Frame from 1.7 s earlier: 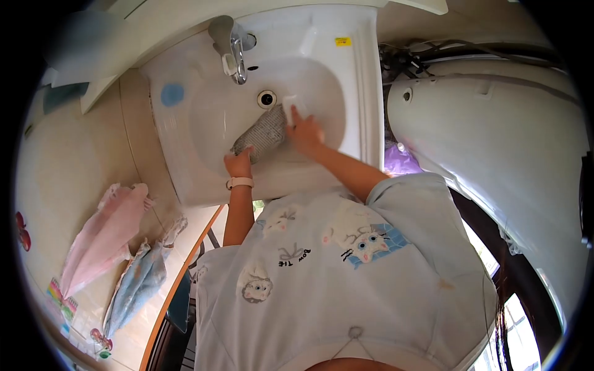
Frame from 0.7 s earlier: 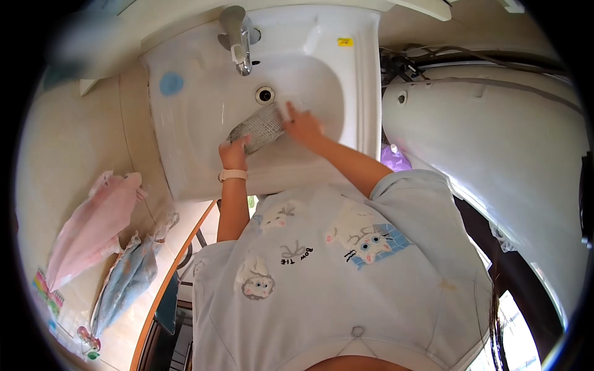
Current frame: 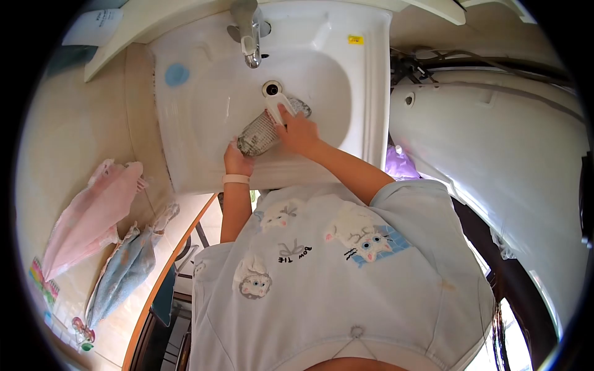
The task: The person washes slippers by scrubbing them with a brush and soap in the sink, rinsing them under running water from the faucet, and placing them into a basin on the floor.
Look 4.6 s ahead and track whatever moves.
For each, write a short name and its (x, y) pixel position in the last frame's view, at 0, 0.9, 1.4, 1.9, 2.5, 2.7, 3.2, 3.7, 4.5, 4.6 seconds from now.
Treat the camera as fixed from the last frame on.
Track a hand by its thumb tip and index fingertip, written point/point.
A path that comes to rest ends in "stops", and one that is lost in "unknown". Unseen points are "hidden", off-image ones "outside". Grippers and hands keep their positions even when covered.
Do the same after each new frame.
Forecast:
olive green slipper: (269, 128) (279, 122) (273, 125) (269, 127) (281, 120) (284, 117) (279, 118) (270, 124) (267, 124) (260, 113)
white scrub brush with red bristles: (280, 109) (269, 130) (305, 109) (282, 117) (268, 133) (272, 126) (277, 120) (290, 99) (292, 103) (294, 95)
left hand: (236, 134)/(246, 129) (246, 132)/(251, 129) (243, 137)/(244, 136) (245, 132)/(241, 133) (238, 144)/(249, 137) (240, 141)/(251, 132) (238, 134)/(251, 128) (236, 135)/(251, 126) (255, 132)/(255, 127) (253, 136)/(251, 131)
right hand: (278, 127)/(281, 104) (275, 148)/(274, 123) (299, 125)/(300, 103) (278, 138)/(282, 113) (277, 155)/(264, 131) (273, 148)/(269, 123) (278, 135)/(277, 111) (284, 112)/(288, 96) (287, 122)/(294, 98) (288, 117)/(297, 92)

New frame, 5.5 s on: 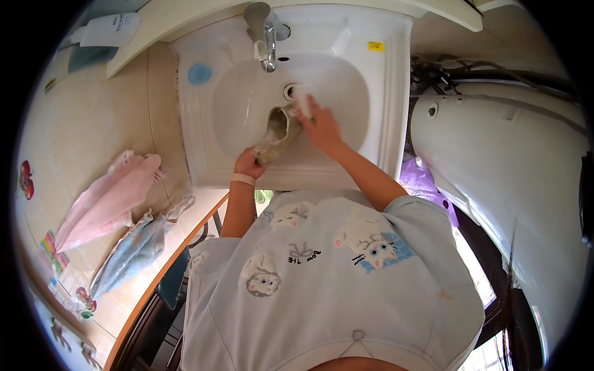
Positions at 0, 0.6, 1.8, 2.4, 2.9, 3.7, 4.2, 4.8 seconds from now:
olive green slipper: (278, 134) (288, 111) (278, 117) (287, 126) (289, 130) (283, 128) (289, 128) (290, 126)
white scrub brush with red bristles: (305, 103) (282, 125) (297, 124) (305, 109) (321, 111) (297, 107) (292, 122) (324, 109)
left hand: (262, 145)/(267, 140) (267, 142)/(263, 132) (265, 146)/(259, 131) (266, 146)/(264, 130) (269, 149)/(254, 135) (279, 133)/(259, 122) (275, 136)/(260, 130) (267, 140)/(259, 131)
right hand: (303, 118)/(311, 95) (288, 146)/(286, 118) (297, 140)/(303, 127) (303, 127)/(316, 106) (311, 122)/(325, 102) (301, 124)/(310, 104) (293, 145)/(296, 118) (324, 126)/(329, 105)

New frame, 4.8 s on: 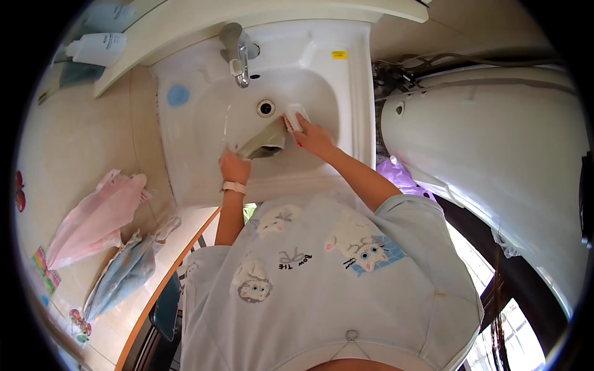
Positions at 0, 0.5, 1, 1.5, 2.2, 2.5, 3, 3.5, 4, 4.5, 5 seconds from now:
olive green slipper: (265, 138) (272, 130) (260, 138) (247, 144) (274, 128) (258, 130) (253, 124) (260, 122) (264, 132) stops
white scrub brush with red bristles: (296, 119) (248, 140) (290, 117) (276, 113) (264, 137) (267, 116) (256, 135) (299, 108) (305, 130) (306, 132) (307, 136)
left hand: (246, 154)/(238, 146) (245, 152)/(238, 146) (240, 148)/(236, 139) (231, 153)/(232, 147) (261, 161)/(257, 150) (247, 150)/(250, 146) (238, 148)/(243, 142) (245, 149)/(245, 140) (227, 88)/(234, 82) (230, 64)/(236, 61) (224, 61)/(232, 59)
right hand: (297, 134)/(300, 115) (261, 165)/(254, 135) (285, 133)/(291, 111) (277, 133)/(281, 108) (273, 163)/(266, 133) (269, 141)/(268, 115) (263, 153)/(259, 129) (296, 119)/(306, 103) (308, 137)/(314, 126) stops

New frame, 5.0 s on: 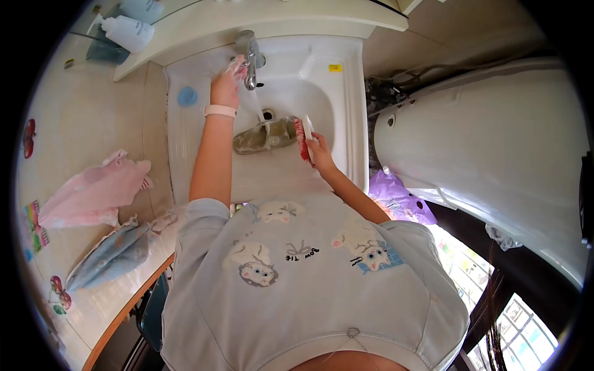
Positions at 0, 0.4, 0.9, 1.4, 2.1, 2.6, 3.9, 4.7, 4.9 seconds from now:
olive green slipper: (265, 136) (265, 136) (265, 136) (265, 136) (265, 136) (268, 132) (280, 125) (284, 131) (266, 125)
white scrub brush with red bristles: (304, 138) (313, 142) (315, 145) (249, 118) (258, 126) (310, 128) (330, 128) (340, 135) (347, 137)
left hand: (237, 62)/(244, 62) (264, 98)/(266, 97) (264, 89)/(268, 87) (231, 110)/(236, 108) (246, 116)/(248, 109) (282, 128)/(281, 128) (288, 140)/(286, 139) (281, 138)/(281, 134) (263, 135)/(267, 133)
right hand: (307, 141)/(311, 134) (316, 144)/(317, 137) (321, 146)/(317, 141) (260, 106)/(251, 114) (258, 124)/(253, 132) (316, 125)/(306, 128) (340, 128)/(326, 124) (351, 136)/(337, 131) (356, 139)/(342, 132)

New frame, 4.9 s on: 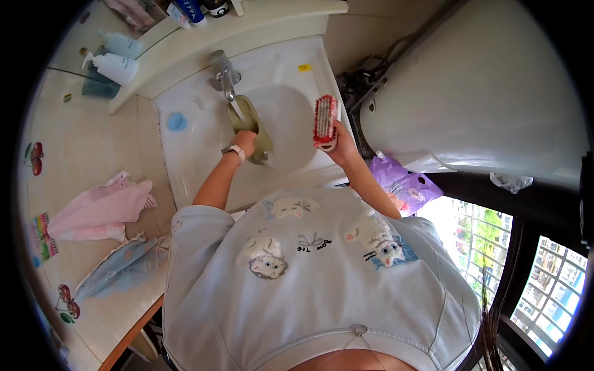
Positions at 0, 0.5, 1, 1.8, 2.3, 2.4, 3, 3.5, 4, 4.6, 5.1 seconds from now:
olive green slipper: (251, 130) (238, 137) (237, 132) (254, 121) (250, 139) (244, 146) (249, 145) (248, 147) (242, 129) (253, 157) (233, 147)
white scrub brush with red bristles: (326, 122) (326, 123) (327, 126) (331, 128) (329, 127) (329, 128) (329, 130) (330, 133) (326, 131) (328, 137) (333, 141)
left hand: (252, 142)/(255, 140) (237, 155)/(237, 158) (234, 144)/(231, 143) (247, 138)/(242, 138) (237, 146)/(236, 144) (237, 147)/(235, 145) (252, 153)/(251, 143) (240, 143)/(230, 144) (234, 136)/(226, 134) (254, 171)/(235, 160) (231, 156)/(213, 153)
right hand: (335, 121)/(321, 119) (334, 122)/(322, 121) (334, 124)/(321, 123) (340, 126)/(327, 124) (338, 126)/(325, 123) (338, 125)/(324, 124) (339, 127)/(326, 125) (337, 130)/(326, 128) (334, 128)/(323, 127) (334, 134)/(323, 134) (341, 137)/(327, 138)

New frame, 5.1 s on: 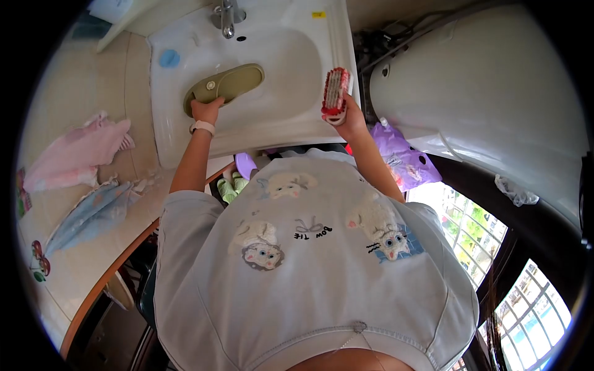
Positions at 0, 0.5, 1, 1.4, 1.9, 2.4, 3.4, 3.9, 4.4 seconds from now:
olive green slipper: (225, 87) (236, 71) (220, 93) (209, 118) (214, 129) (244, 83) (210, 90) (190, 96) (231, 78)
white scrub brush with red bristles: (336, 96) (343, 99) (332, 92) (326, 92) (329, 93) (330, 88) (327, 79) (313, 82) (327, 81)
left hand: (221, 97)/(202, 93) (224, 76)/(220, 78) (206, 109)/(200, 103) (200, 137)/(185, 123) (214, 146)/(193, 135) (238, 90)/(229, 95) (199, 97)/(195, 104) (179, 117)/(182, 115) (235, 86)/(217, 78)
right hand: (345, 93)/(331, 91) (349, 99)/(339, 94) (340, 90)/(327, 87) (334, 88)/(321, 88) (336, 88)/(323, 89) (337, 82)/(324, 85) (333, 71)/(321, 75) (319, 73)/(308, 81) (334, 74)/(323, 78)

